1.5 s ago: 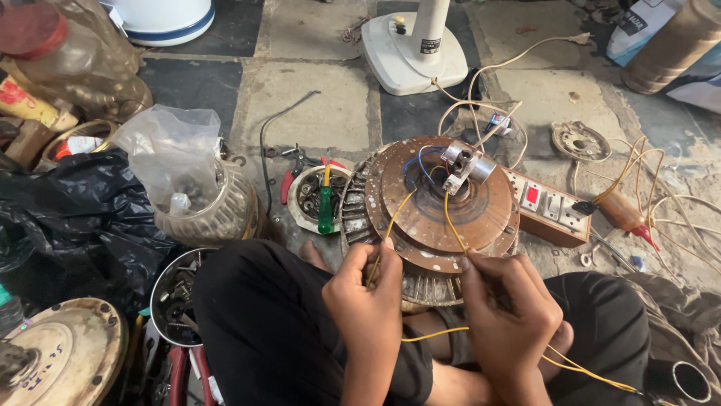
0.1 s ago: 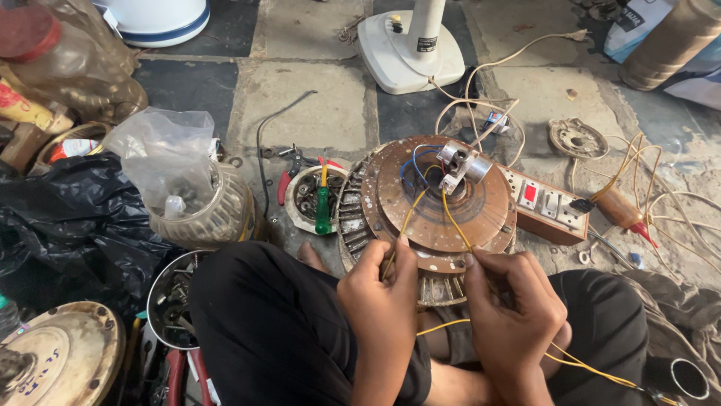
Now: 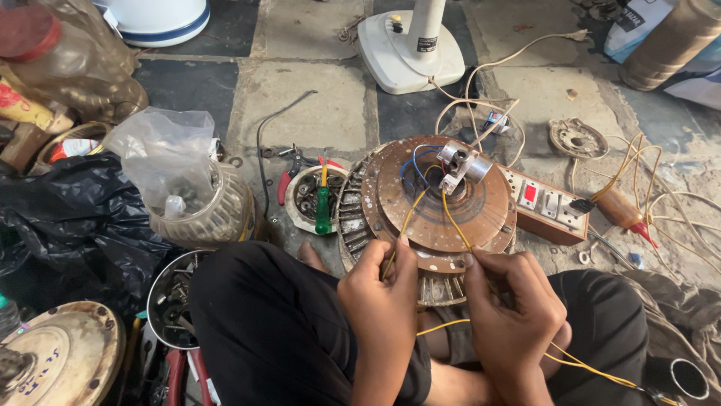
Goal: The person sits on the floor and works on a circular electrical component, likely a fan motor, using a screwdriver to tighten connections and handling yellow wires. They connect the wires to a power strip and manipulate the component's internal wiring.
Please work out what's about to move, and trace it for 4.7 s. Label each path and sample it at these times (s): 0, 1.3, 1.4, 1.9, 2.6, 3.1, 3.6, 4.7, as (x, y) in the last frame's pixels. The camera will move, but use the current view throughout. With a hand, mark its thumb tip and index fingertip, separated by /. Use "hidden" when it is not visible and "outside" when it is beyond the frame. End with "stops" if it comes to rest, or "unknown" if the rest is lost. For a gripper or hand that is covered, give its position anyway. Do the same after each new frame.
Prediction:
left hand: (406, 239)/(403, 264) (403, 239)/(397, 263) (403, 239)/(398, 264) (404, 239)/(397, 267) (402, 239)/(398, 261) (402, 240)/(398, 263) (392, 246)/(391, 269) (390, 248)/(388, 272)

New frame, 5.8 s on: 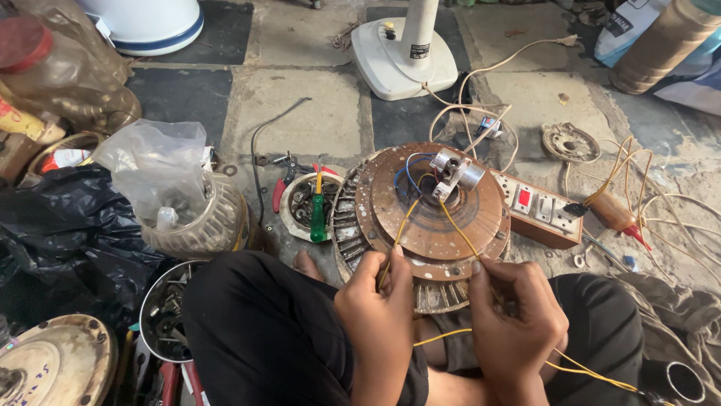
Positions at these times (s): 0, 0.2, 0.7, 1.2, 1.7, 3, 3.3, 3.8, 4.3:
yellow test wires with black plug: (453, 333) (453, 333) (455, 334) (469, 340) (554, 399) (429, 310) (464, 315) (412, 308) (421, 331)
left hand: (400, 250)/(398, 273) (400, 250)/(396, 273) (397, 249)/(393, 276) (398, 307)/(410, 300) (392, 327)/(405, 305) (296, 231)/(307, 224) (299, 206)/(306, 204) (268, 138)/(256, 136) (342, 170)/(351, 154)
right hand: (479, 266)/(490, 262) (478, 266)/(489, 262) (477, 266)/(487, 262) (487, 313)/(505, 303) (466, 342)/(481, 341) (595, 216)/(613, 210) (587, 224)/(634, 223) (438, 338)/(451, 308) (464, 329)/(464, 310)

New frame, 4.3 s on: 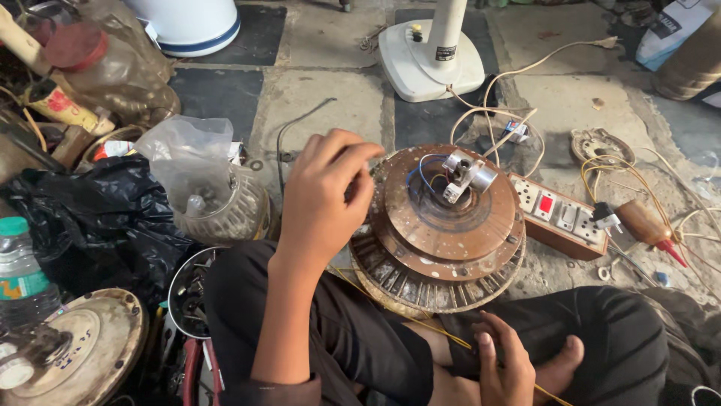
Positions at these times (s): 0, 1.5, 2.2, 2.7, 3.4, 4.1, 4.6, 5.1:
yellow test wires with black plug: (442, 333) (463, 339) (470, 342) stops
round brown ceiling fan motor: (442, 223) (455, 226) (455, 226) (462, 230) (450, 226) stops
left hand: (367, 168)/(376, 153) (425, 201)/(424, 193) (419, 200)/(418, 192) (462, 161)/(462, 146) (549, 148)/(491, 181) (466, 162)/(475, 153) (472, 168)/(477, 161) (485, 195)/(511, 193)
right hand: (486, 334)/(487, 315) (485, 335)/(486, 321) (486, 337)/(485, 325) (495, 332)/(496, 321) (499, 333)/(500, 320) (494, 332)/(494, 318) (533, 336)/(532, 321) (668, 389)/(702, 385)

